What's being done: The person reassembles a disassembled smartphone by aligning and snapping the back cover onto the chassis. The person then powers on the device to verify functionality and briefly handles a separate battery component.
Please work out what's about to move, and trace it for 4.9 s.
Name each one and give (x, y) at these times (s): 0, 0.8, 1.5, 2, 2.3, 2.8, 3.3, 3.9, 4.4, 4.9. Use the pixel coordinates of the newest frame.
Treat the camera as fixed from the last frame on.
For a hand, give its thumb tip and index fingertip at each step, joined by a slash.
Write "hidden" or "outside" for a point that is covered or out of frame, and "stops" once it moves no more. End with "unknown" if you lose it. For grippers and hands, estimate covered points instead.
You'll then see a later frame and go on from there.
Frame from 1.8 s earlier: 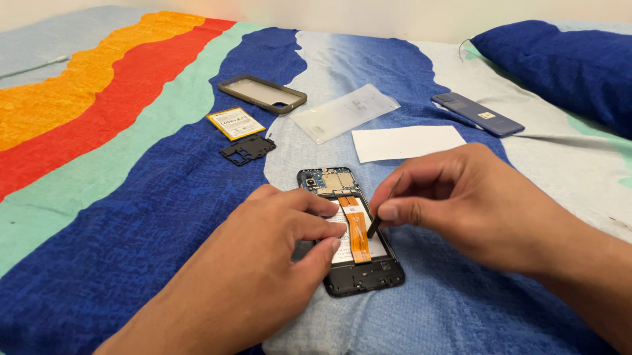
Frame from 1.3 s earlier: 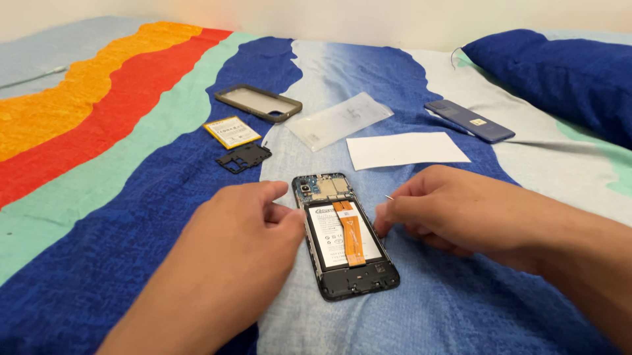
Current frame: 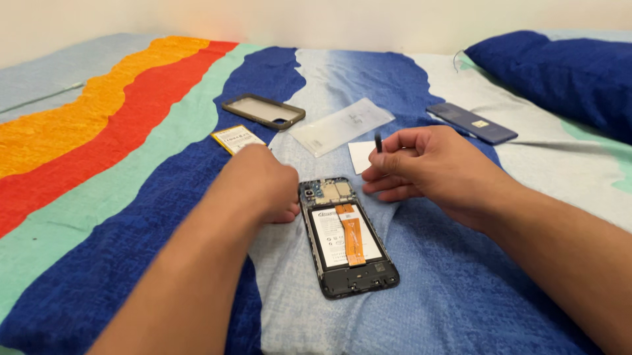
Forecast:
opened smartphone chassis: (347, 236) (347, 236) (347, 236) (347, 236) (352, 234) (351, 231) (345, 224) (343, 197) stops
black motherboard cover plate: hidden (266, 141) (373, 136) (340, 182) (343, 182) (357, 173) (370, 135) (376, 103) (386, 96) (389, 98)
small black screwdriver: (379, 146) (411, 151) hidden hidden hidden hidden hidden hidden hidden hidden
left hand: (288, 190)/(287, 211) (253, 137)/(248, 141) (279, 157)/(287, 162) (289, 177)/(297, 185) (295, 171)/(301, 178) (305, 172)/(318, 179) (297, 165)/(322, 166) (295, 139)/(320, 137) (327, 175)/(328, 133) (329, 159)/(338, 140)
right hand: (374, 155)/(372, 166) (378, 149)/(362, 158) (403, 123)/(395, 133) (360, 165)/(355, 173) (365, 164)/(362, 173) (383, 157)/(375, 169) (396, 124)/(390, 137) (411, 88)/(414, 106) (418, 86)/(424, 99) (420, 88)/(425, 99)

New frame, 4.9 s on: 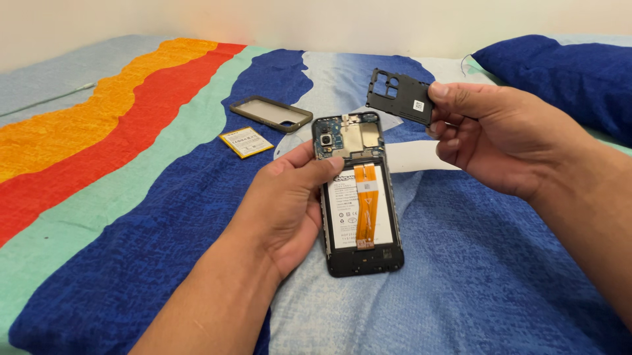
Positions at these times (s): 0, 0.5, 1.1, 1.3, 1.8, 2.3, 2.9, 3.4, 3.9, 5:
black motherboard cover plate: (400, 97) (403, 93) (404, 93) (403, 95) (401, 100) (400, 103) (393, 105) (360, 138) (354, 136) (354, 135)
left hand: (339, 158)/(348, 139) (358, 162)/(360, 139) (371, 148)/(366, 138) (371, 147)/(365, 141) (368, 150)/(360, 144) (367, 149)/(369, 144) (359, 150)/(362, 143) (327, 138)/(353, 136) (325, 138)/(349, 137) (340, 145)/(357, 136)
right hand: (431, 86)/(436, 97) (438, 82)/(440, 94) (440, 82)/(441, 93) (438, 84)/(441, 95) (436, 90)/(435, 99) (435, 91)/(436, 101) (428, 89)/(429, 107) (390, 117)/(387, 129) (386, 121)/(392, 129) (395, 138)/(385, 146)

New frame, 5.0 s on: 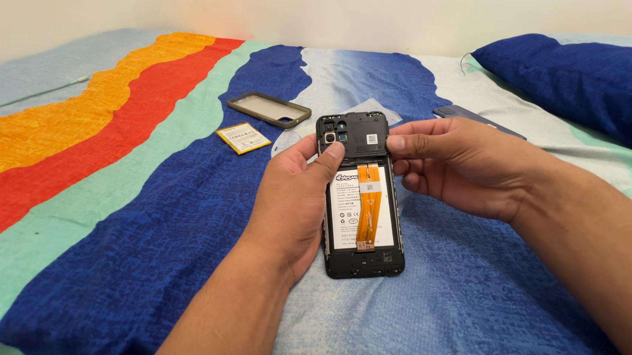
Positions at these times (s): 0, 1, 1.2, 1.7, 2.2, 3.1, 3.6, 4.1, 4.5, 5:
opened smartphone chassis: (359, 194) (357, 194) (354, 192) (348, 191) (352, 192) (343, 195) (336, 188) (334, 191) (338, 192) (339, 187)
black motherboard cover plate: (353, 135) (349, 134) (341, 133) (335, 135) (336, 139) (420, 143) (439, 209) stops
small black screwdriver: hidden hidden (423, 155) hidden hidden hidden hidden hidden (419, 246) (417, 242)
left hand: (339, 145)/(355, 136) (332, 144)/(349, 137) (326, 144)/(344, 137) (330, 160)/(338, 132) (341, 159)/(344, 133) (345, 157)/(336, 142) (337, 147)/(329, 137) (341, 134)/(329, 133) (347, 139)/(335, 138) (342, 140)/(334, 134)
right hand: (394, 138)/(383, 146) (391, 136)/(382, 143) (395, 135)/(380, 147) (372, 129)/(373, 135) (356, 127)/(355, 119) (435, 118)/(431, 134) (377, 160)/(379, 177) (378, 200)/(367, 208) (390, 220)/(384, 230) (392, 219)/(386, 219)

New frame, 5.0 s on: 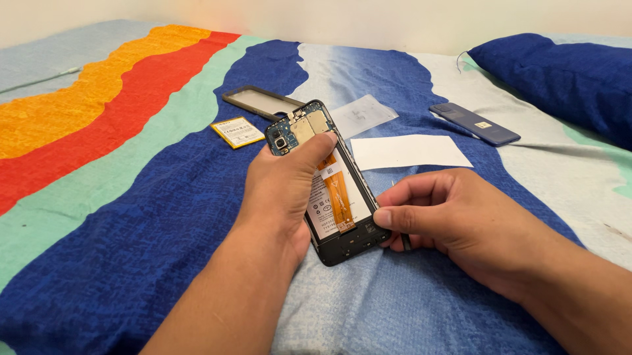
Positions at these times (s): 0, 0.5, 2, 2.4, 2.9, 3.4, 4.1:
black motherboard cover plate: (427, 205) (427, 205) (323, 128) stops
small black screwdriver: (405, 238) hidden (367, 130) (375, 132) (377, 147) (383, 155) (381, 159)
left hand: (331, 137)/(323, 131) (289, 127)/(313, 131) (290, 130)/(323, 134) (295, 133)/(323, 140) (306, 141)/(328, 141) (307, 138)/(329, 140) (302, 140)/(325, 142)
right hand: (381, 215)/(375, 215) (440, 187)/(443, 183) (348, 104)/(345, 118) (352, 102)/(345, 115) (356, 119)/(349, 131) (356, 133)/(351, 145) (364, 140)/(351, 142)

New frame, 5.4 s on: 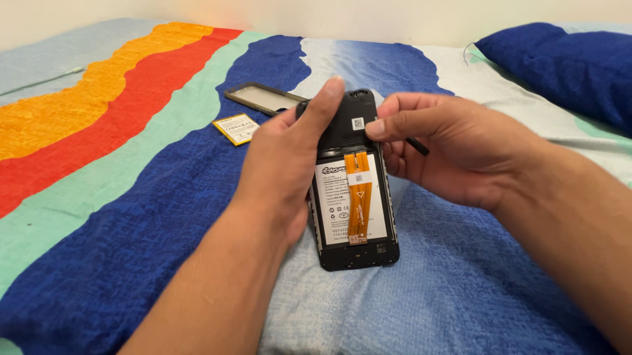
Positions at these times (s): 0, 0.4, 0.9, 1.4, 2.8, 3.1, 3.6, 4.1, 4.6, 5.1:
opened smartphone chassis: (349, 181) (348, 178) (357, 181) (358, 188) (355, 195) stops
black motherboard cover plate: (344, 122) (341, 118) (363, 125) (361, 137) (352, 137) (349, 134) (343, 138) stops
small black screwdriver: (415, 144) (414, 140) (414, 115) (431, 128) (400, 139) (400, 154) (402, 166) (403, 162) (409, 152) (406, 154)
left hand: (334, 85)/(350, 108) (340, 77)/(348, 95) (360, 91)/(369, 119) (351, 103)/(366, 127) (323, 113)/(357, 130) (320, 141)/(352, 152) (319, 145)/(349, 157) (318, 147)/(350, 159) (321, 146)/(353, 155) (322, 151)/(348, 155)
right hand: (375, 123)/(389, 127) (377, 117)/(382, 118) (400, 82)/(387, 90) (392, 94)/(389, 103) (375, 105)/(364, 115) (386, 123)/(377, 134) (378, 138)/(371, 149) (380, 135)/(373, 147) (385, 126)/(384, 135) (384, 124)/(377, 135)

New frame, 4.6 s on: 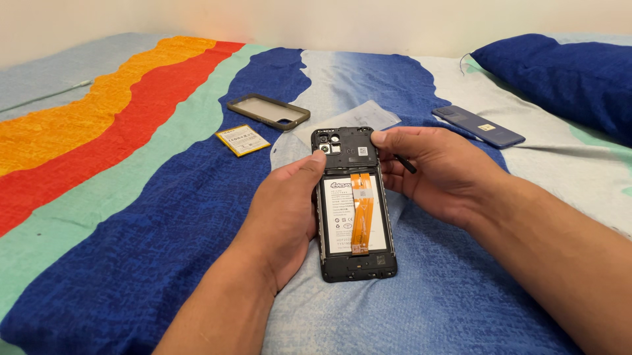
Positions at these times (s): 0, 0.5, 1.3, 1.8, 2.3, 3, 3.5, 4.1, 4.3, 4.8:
opened smartphone chassis: (354, 202) (352, 204) (354, 197) (357, 199) (356, 201) (343, 215) (342, 214) (351, 219) (350, 225) (350, 225)
black motherboard cover plate: (345, 148) (343, 149) (351, 139) (354, 143) (349, 146) (331, 165) (323, 174) (329, 177) (329, 179) hidden
small black screwdriver: (403, 162) (400, 163) (416, 146) (410, 155) (406, 170) hidden hidden (532, 138) (507, 122) (501, 117)
blue phone back cover: (478, 126) (478, 126) (478, 126) (478, 126) (478, 126) (473, 129) (462, 90) (444, 113) (437, 119) (406, 124)
left hand: (318, 155)/(349, 165) (319, 160)/(344, 164) (317, 111)/(345, 126) (322, 157)/(348, 165) (317, 161)/(340, 166) (309, 168)/(328, 178) (309, 167)/(323, 189) (311, 181)/(316, 202) (293, 154)/(287, 154) (356, 109)/(363, 109)
right hand: (379, 136)/(378, 145) (378, 135)/(372, 146) (386, 108)/(378, 123) (389, 120)/(378, 136) (380, 134)/(369, 152) (483, 135)/(506, 136) (489, 101)/(499, 118) (479, 126)/(478, 150) (478, 138)/(471, 154) (455, 153)/(451, 137)

